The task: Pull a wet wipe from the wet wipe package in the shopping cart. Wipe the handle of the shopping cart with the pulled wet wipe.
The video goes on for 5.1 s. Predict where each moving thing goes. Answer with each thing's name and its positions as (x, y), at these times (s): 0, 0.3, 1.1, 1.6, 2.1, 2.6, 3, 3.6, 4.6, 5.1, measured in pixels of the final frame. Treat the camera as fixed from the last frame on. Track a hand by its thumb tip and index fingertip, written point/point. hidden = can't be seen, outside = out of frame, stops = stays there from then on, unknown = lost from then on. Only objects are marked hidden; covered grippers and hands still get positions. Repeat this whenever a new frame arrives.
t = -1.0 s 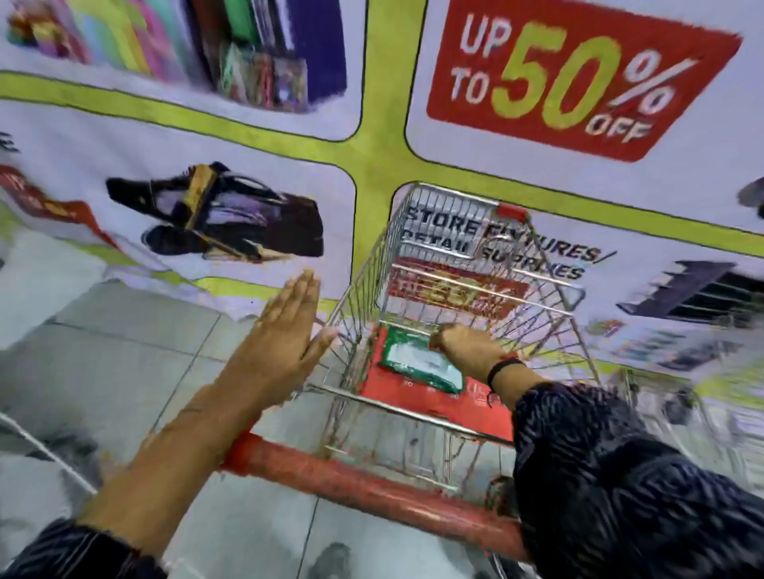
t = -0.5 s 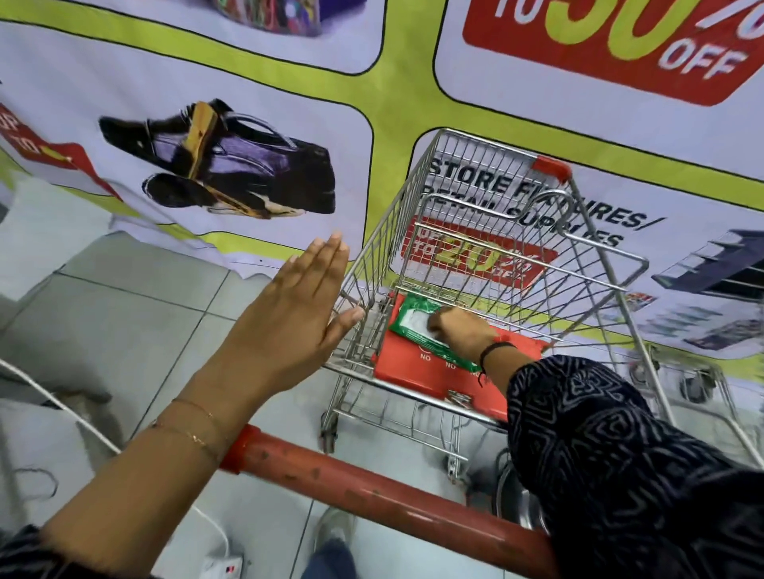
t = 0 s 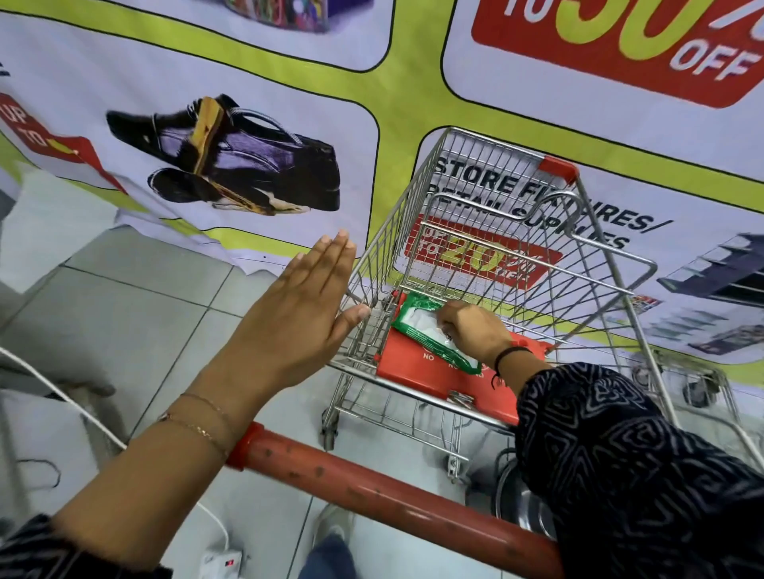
white wet wipe: (438, 325) (443, 323) (480, 306) (362, 486) (306, 451) (334, 464) (415, 493) (528, 537) outside outside
left hand: (365, 303)/(353, 232) (366, 298)/(352, 231) (362, 289)/(353, 234) (298, 323)/(284, 283) (295, 328)/(301, 312) (288, 323)/(299, 323) (307, 408)/(311, 352) (289, 415)/(294, 359) (315, 426)/(307, 362) (298, 433)/(322, 362)
right hand: (453, 320)/(444, 326) (457, 313)/(449, 317) (501, 277)/(498, 284) (394, 532)/(394, 504) (333, 513)/(329, 443) (356, 514)/(362, 441) (449, 542)/(441, 461) outside/(557, 503) outside/(763, 575) outside

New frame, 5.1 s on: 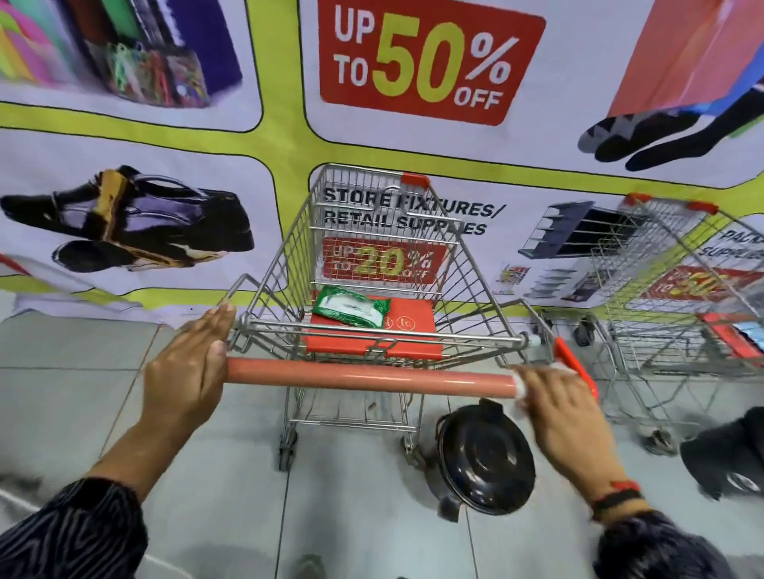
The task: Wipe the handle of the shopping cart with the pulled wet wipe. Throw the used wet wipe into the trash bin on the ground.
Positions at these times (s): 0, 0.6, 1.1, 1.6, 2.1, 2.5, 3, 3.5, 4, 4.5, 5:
white wet wipe: (519, 387) (330, 379) (358, 379) (387, 378) (416, 377) (508, 384) (561, 383) (624, 427) (615, 474) (597, 481) (570, 470)
left hand: (219, 337)/(232, 307) (196, 331)/(224, 301) (197, 330)/(231, 303) (210, 333)/(239, 309) (210, 338)/(234, 324) (214, 337)/(236, 325) (224, 332)/(230, 327) (644, 378)/(645, 323) (643, 396)/(644, 351) (650, 395)/(636, 357) (649, 395)/(664, 353)
right hand: (525, 403)/(523, 368) (331, 389)/(347, 363) (245, 385)/(248, 357) (242, 381)/(248, 359) (422, 389)/(425, 360) (516, 392)/(511, 363) (570, 364)/(557, 355) (655, 425)/(629, 401) (642, 465)/(603, 445) (618, 467)/(586, 455) (585, 461)/(566, 456)

